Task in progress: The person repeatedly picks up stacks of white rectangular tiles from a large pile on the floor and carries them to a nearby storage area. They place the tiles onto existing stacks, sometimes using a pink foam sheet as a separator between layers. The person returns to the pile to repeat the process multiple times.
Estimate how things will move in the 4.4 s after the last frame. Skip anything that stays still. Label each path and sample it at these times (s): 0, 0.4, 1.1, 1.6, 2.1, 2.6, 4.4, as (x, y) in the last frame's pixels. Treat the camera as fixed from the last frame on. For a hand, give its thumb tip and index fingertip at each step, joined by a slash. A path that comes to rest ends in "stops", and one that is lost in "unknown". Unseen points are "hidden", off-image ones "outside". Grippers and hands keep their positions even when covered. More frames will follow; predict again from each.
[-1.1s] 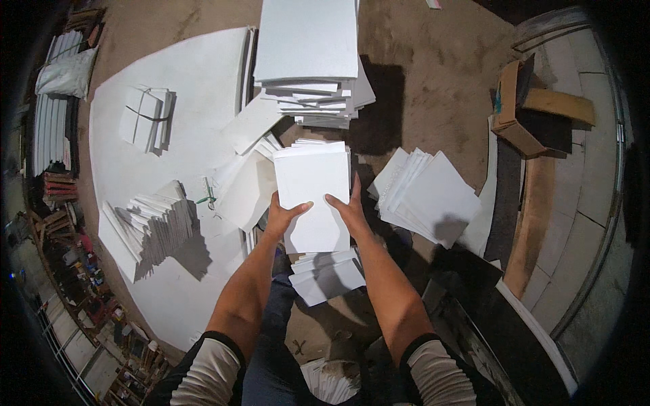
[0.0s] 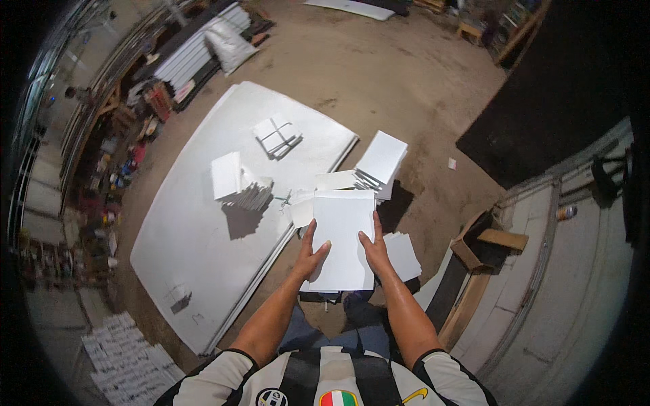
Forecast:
stack of white rectangular tiles: (341, 241) (266, 262) (168, 327) (157, 360) (141, 363) (138, 373) (152, 364)
left hand: (330, 245)/(313, 221) (256, 271)/(234, 250) (163, 339)/(154, 333) (157, 371)/(155, 371) (144, 372)/(141, 373) (140, 381)/(140, 382) (151, 368)/(152, 368)
right hand: (360, 234)/(375, 212) (279, 254)/(290, 223) (165, 311)/(159, 292) (150, 348)/(142, 338) (134, 352)/(126, 343) (131, 365)/(124, 356) (150, 360)/(147, 353)

